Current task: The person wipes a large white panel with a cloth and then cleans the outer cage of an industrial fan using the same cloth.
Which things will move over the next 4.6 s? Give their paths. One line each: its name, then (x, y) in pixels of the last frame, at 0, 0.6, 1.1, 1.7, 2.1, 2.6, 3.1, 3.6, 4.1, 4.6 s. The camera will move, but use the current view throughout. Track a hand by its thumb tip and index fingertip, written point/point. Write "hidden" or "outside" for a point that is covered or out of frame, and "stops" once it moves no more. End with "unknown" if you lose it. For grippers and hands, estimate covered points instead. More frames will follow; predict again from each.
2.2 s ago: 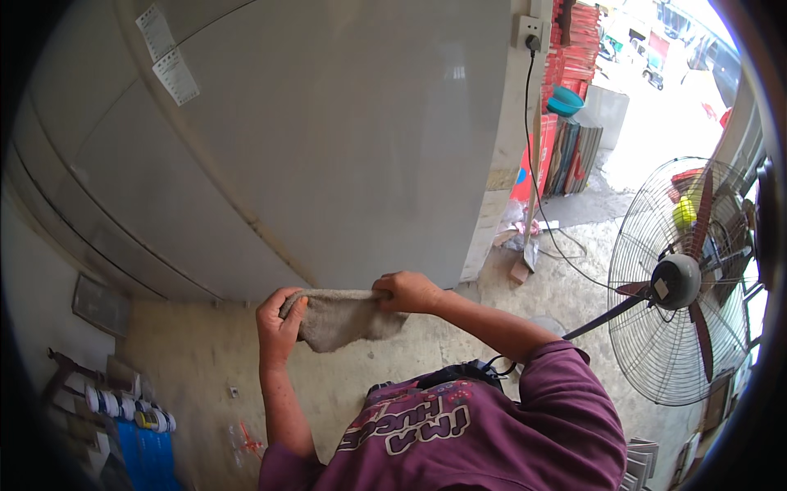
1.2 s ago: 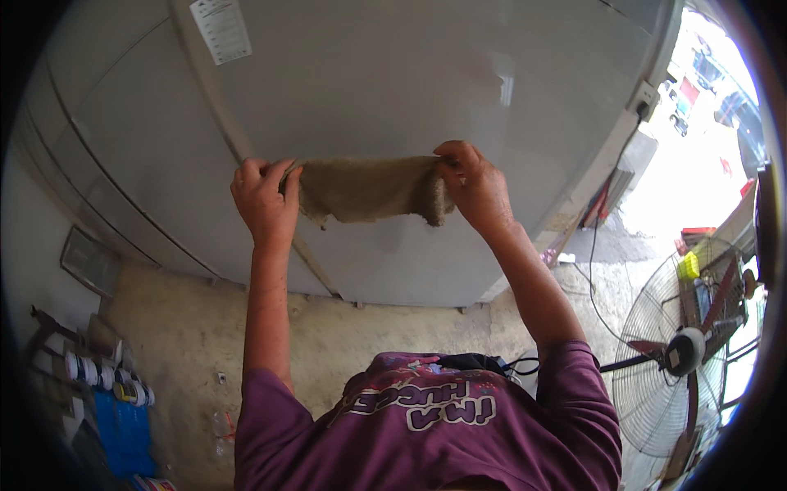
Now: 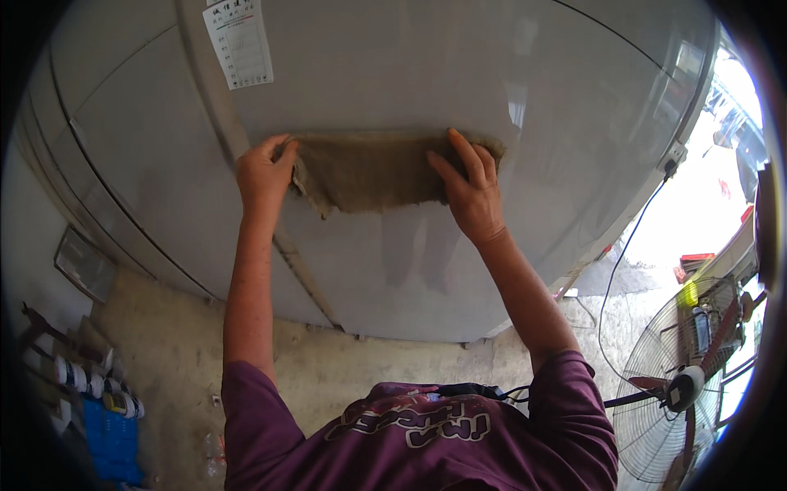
gray-brown cleaning cloth: (384, 169) (408, 39) (547, 50) (621, 96) (621, 120) (589, 163) (571, 162) (561, 135) (530, 138) (394, 164)
left hand: (293, 143)/(289, 141) (360, 45)/(308, 11) (515, 49)/outside (605, 95)/(604, 46) (618, 116)/(625, 72) (577, 175)/(580, 137) (560, 174)/(557, 128) (540, 136)/(531, 72) (484, 128)/(456, 58) (357, 173)/(305, 143)
right hand: (453, 175)/(434, 155) (469, 54)/(446, 25) (593, 80)/(585, 50) (647, 121)/(653, 93) (656, 122)/(666, 94) (606, 182)/(623, 161) (590, 188)/(609, 163) (583, 169)/(610, 138) (567, 165)/(602, 126) (437, 176)/(431, 139)

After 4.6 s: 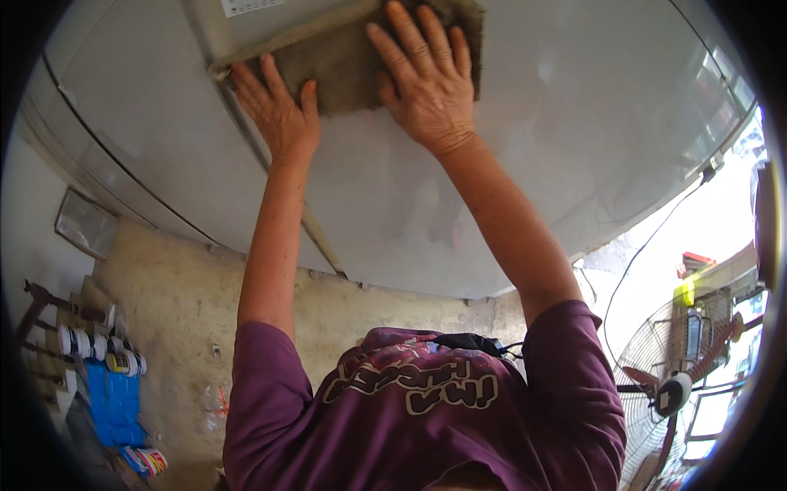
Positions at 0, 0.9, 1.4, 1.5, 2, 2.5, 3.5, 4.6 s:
gray-brown cleaning cloth: (347, 64) (406, 148) (552, 143) (575, 150) (599, 190) (563, 218) (426, 188) (372, 213)
left hand: (316, 80)/(265, 53) (379, 162)/(338, 138) (533, 150)/(515, 104) (557, 159)/(548, 116) (587, 207)/(595, 178) (549, 242)/(564, 218) (400, 204)/(378, 175) (351, 218)/(325, 204)
right hand: (391, 73)/(373, 30) (448, 168)/(432, 144) (577, 167)/(589, 140) (597, 176)/(613, 153) (615, 211)/(634, 196) (575, 238)/(598, 228) (463, 215)/(473, 183) (414, 240)/(403, 219)

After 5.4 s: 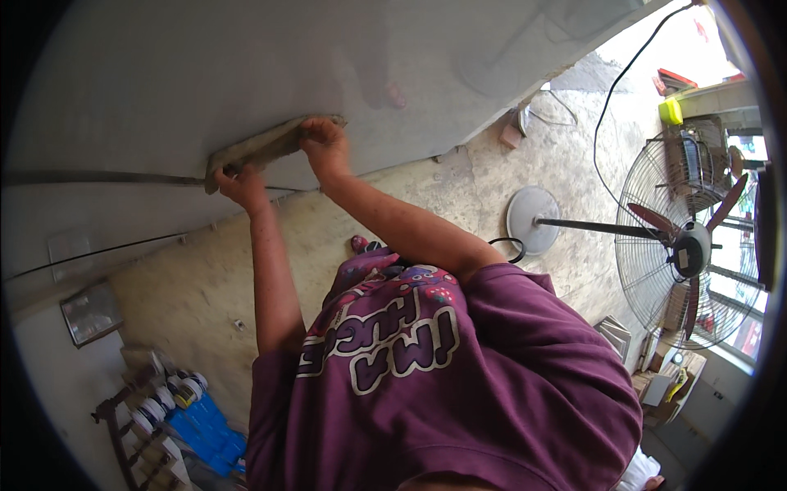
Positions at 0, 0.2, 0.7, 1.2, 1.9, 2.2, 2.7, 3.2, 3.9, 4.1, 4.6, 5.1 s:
gray-brown cleaning cloth: (271, 145) (269, 145) (280, 143) (354, 115) (475, 90) (477, 97) (479, 93) (472, 87) (422, 71) (388, 74) (300, 91) (216, 131)
left hand: (244, 158)/(224, 160) (238, 155)/(227, 157) (253, 148)/(244, 149) (325, 124)/(323, 124) (444, 95)/(440, 99) (454, 98)/(448, 102) (456, 98)/(451, 100) (442, 99)/(432, 98) (368, 93)/(352, 93) (331, 95)/(310, 97) (250, 113)/(218, 116) (188, 144)/(159, 156)
right hand: (300, 139)/(303, 125) (297, 136)/(303, 128) (309, 129)/(311, 131) (387, 104)/(393, 104) (509, 74)/(531, 73) (509, 82)/(523, 83) (515, 79)/(527, 72) (510, 74)/(532, 70) (476, 56)/(507, 42) (450, 57)/(481, 35) (357, 65)/(381, 26) (244, 122)/(215, 94)

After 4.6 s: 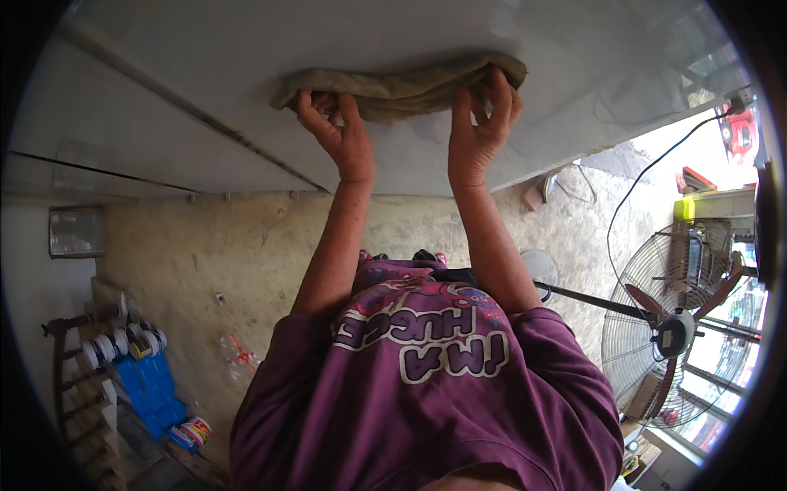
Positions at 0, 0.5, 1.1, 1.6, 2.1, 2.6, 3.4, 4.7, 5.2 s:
gray-brown cleaning cloth: (403, 93) (307, 96) (241, 59) (295, 21) (428, 15) (549, 43) (616, 82) (606, 10) outside
left hand: (347, 94)/(314, 84) (267, 98)/(231, 97) (205, 70)/(168, 69) (242, 34)/(196, 25) (372, 24)/outside (499, 58)/(469, 2) (579, 92)/(599, 50) (557, 20)/outside outside
right hand: (459, 92)/(492, 68) (344, 100)/(335, 62) (277, 75)/(249, 37) (322, 49)/outside (457, 46)/(494, 0) (573, 71)/(613, 52) (630, 95)/(672, 104) (646, 44)/(687, 37) outside

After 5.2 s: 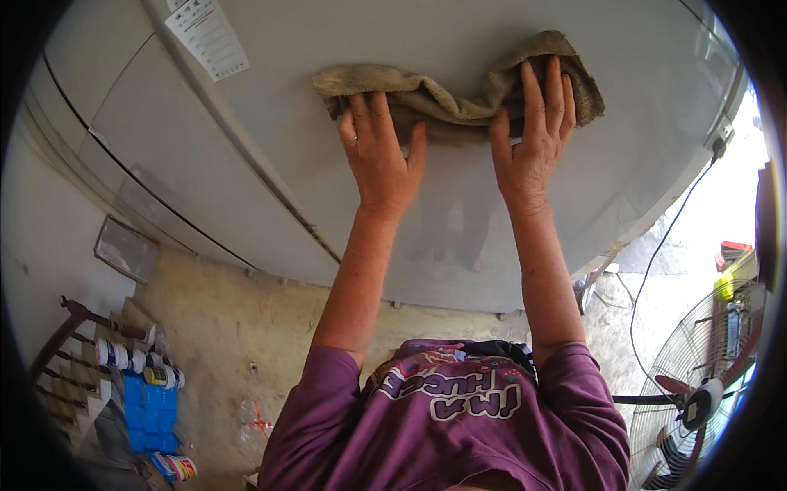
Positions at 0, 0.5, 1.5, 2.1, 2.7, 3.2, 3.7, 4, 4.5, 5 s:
gray-brown cleaning cloth: (461, 108) (367, 105) (309, 80) (321, 1) outside outside (524, 10) outside (585, 59) (614, 135)
left hand: (420, 126)/(379, 84) (335, 118)/(291, 85) (296, 105)/(250, 88) (293, 33)/(245, 11) outside outside outside outside (619, 50)/(650, 15) (584, 119)/(615, 74)
right hand: (501, 110)/(522, 64) (399, 112)/(396, 66) (342, 82)/(314, 48) outside outside outside (613, 16)/outside (648, 57)/(685, 44) (673, 117)/(704, 109) (641, 148)/(676, 130)

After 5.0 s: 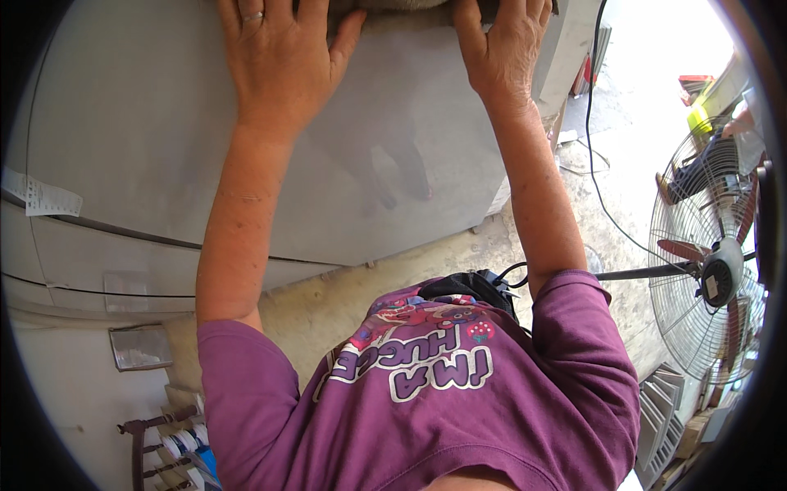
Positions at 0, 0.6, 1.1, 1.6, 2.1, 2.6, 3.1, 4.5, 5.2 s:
gray-brown cleaning cloth: (400, 9) (383, 47) (448, 53) (469, 106) (465, 126) (454, 141) (460, 181) (401, 220) (377, 187)
left hand: (348, 18)/outside (362, 78)/(336, 21) (408, 74)/(406, 8) (439, 135)/(450, 91) (441, 154)/(445, 108) (447, 176)/(447, 117) (430, 204)/(426, 172) (371, 215)/(366, 204) (310, 200)/(316, 183)
right hand: outside (443, 35)/outside (496, 58)/(536, 12) (490, 128)/(531, 102) (485, 145)/(518, 122) (481, 149)/(480, 144) (481, 151)/(467, 155) (454, 188)/(449, 177) (445, 158)/(445, 145)

